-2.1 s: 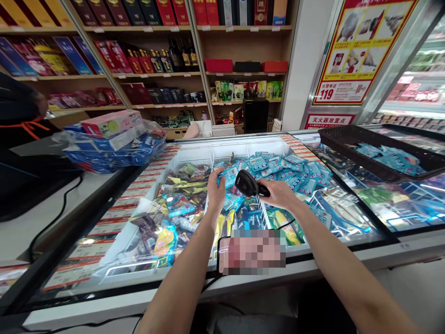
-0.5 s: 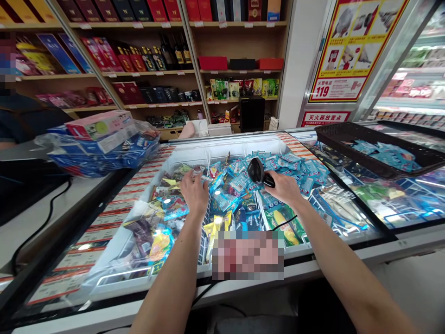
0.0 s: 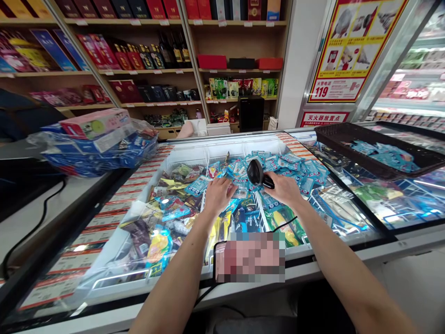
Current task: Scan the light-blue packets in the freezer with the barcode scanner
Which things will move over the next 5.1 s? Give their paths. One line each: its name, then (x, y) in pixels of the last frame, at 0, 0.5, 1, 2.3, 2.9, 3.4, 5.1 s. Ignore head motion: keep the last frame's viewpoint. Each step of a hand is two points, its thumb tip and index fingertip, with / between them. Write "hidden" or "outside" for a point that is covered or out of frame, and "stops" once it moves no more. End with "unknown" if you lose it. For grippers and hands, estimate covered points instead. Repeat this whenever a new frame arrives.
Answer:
black barcode scanner: (258, 173) (254, 176) (250, 182) (249, 185) (250, 183) (255, 177) (256, 175)
light-blue packet: hidden (233, 186) (227, 175) (227, 177) (227, 176) (206, 185) (200, 186)
left hand: (237, 188)/(236, 185) (241, 194)/(233, 176) (221, 179)/(213, 174) (223, 181)/(219, 176) (220, 180)/(215, 173) (221, 182)/(221, 177) (228, 180)/(223, 170)
right hand: (265, 188)/(266, 175) (263, 189)/(262, 175) (261, 194)/(258, 180) (259, 196)/(257, 184) (260, 195)/(258, 182) (265, 189)/(262, 176) (268, 187)/(264, 174)

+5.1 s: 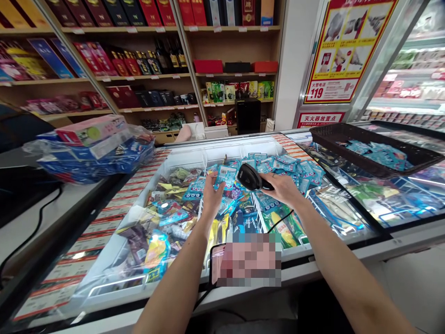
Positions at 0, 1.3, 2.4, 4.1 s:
black barcode scanner: (251, 178) (247, 184) (259, 171) (263, 169)
light-blue packet: (227, 176) (226, 177) (205, 178) (191, 184)
left hand: (224, 183)/(219, 173) (224, 184)/(220, 172) (206, 184)/(198, 173) (238, 175)/(234, 176)
right hand: (263, 189)/(259, 176) (258, 195)/(256, 183) (266, 183)/(267, 172) (269, 180)/(273, 173)

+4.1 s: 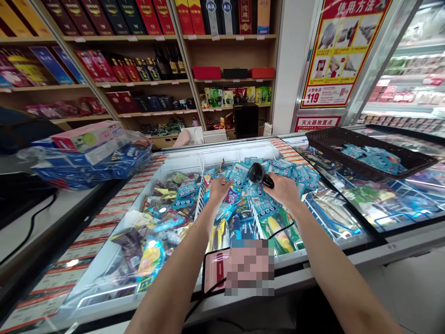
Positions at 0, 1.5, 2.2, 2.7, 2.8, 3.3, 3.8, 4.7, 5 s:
black barcode scanner: (259, 174) (244, 188) (245, 187) (249, 183) stops
light-blue packet: (235, 178) (222, 184) (222, 183) (193, 187) (191, 188) (185, 187) (181, 188) stops
left hand: (233, 180)/(230, 181) (217, 187)/(217, 186) (216, 186)/(217, 185) (184, 189)/(180, 183) (182, 191)/(176, 183) (208, 194)/(208, 191) (206, 191)/(205, 183) (229, 193)/(227, 193) (228, 193)/(216, 188)
right hand: (264, 185)/(268, 178) (255, 199)/(253, 187) (254, 198)/(254, 187) (258, 193)/(258, 183) stops

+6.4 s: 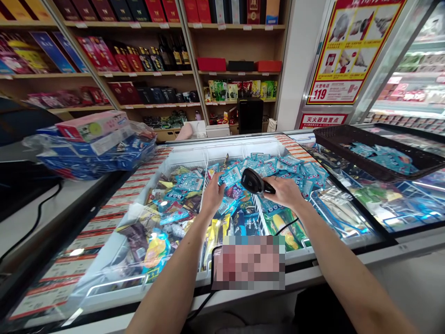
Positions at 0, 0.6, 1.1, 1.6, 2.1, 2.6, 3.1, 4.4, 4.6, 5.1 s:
black barcode scanner: (254, 182) (254, 183) (254, 183) (253, 183) (254, 182) (252, 184) (253, 183) (268, 165) stops
light-blue packet: (230, 176) (230, 177) (230, 177) (230, 177) (230, 177) (230, 177) (230, 177) (209, 181) stops
left hand: (224, 185)/(224, 174) (224, 185)/(224, 174) (224, 185)/(224, 174) (225, 185)/(224, 174) (225, 185)/(224, 174) (225, 185)/(224, 174) (224, 185)/(223, 174) (231, 186)/(228, 180) (236, 188)/(235, 178) (249, 178)/(235, 173)
right hand: (264, 193)/(262, 181) (264, 194)/(262, 182) (264, 194)/(263, 182) (263, 194)/(263, 183) (264, 194)/(262, 182) (263, 195)/(261, 184) (264, 194)/(262, 182) (273, 179)/(275, 166) stops

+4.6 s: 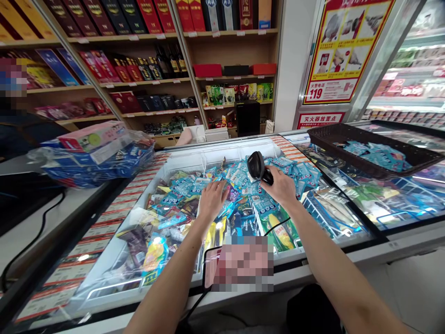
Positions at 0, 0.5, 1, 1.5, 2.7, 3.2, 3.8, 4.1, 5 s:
black barcode scanner: (258, 167) (256, 169) (253, 172) (248, 177) (248, 187) (246, 186) (243, 187) (243, 187) (251, 175)
light-blue packet: hidden (227, 180) (220, 176) (219, 181) (221, 182) (221, 180) (222, 181) (222, 181) (210, 178)
left hand: (228, 191)/(227, 182) (241, 181)/(229, 176) (225, 185)/(214, 172) (218, 185)/(213, 177) (217, 187)/(214, 178) (218, 186)/(216, 176) (220, 186)/(220, 175) (220, 187)/(221, 175) (208, 184)/(205, 174)
right hand: (263, 180)/(266, 168) (262, 181)/(264, 170) (260, 184)/(261, 172) (257, 189)/(256, 176) (260, 196)/(256, 186) (257, 196)/(254, 184) (255, 196)/(251, 184) (255, 196)/(252, 185) (260, 188)/(260, 176)

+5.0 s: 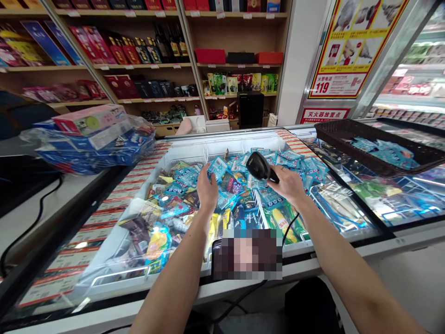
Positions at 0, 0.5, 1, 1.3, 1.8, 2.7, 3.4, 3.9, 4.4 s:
black barcode scanner: (260, 167) (264, 164) (263, 164) (263, 165) (261, 167) (260, 168) (258, 170) (256, 172) (252, 177)
light-blue packet: (218, 168) (203, 168) (205, 172) (205, 175) (205, 175) (205, 175) hidden hidden hidden
light-blue packet: hidden hidden hidden hidden hidden (231, 184) (230, 181) (231, 175) (228, 173)
left hand: (215, 174)/(212, 164) (202, 177)/(194, 163) (219, 177)/(217, 166) (248, 192)/(253, 181) (243, 189)/(237, 177) (238, 189)/(231, 177) (223, 175)/(218, 169) (223, 178)/(225, 168) (220, 176)/(222, 168)
right hand: (269, 180)/(269, 168) (272, 176)/(273, 166) (271, 177)/(272, 166) (270, 177)/(272, 166) (270, 178)/(270, 169) (269, 179)/(269, 170) (268, 181)/(266, 171) (266, 183)/(264, 172) (264, 188)/(261, 175)

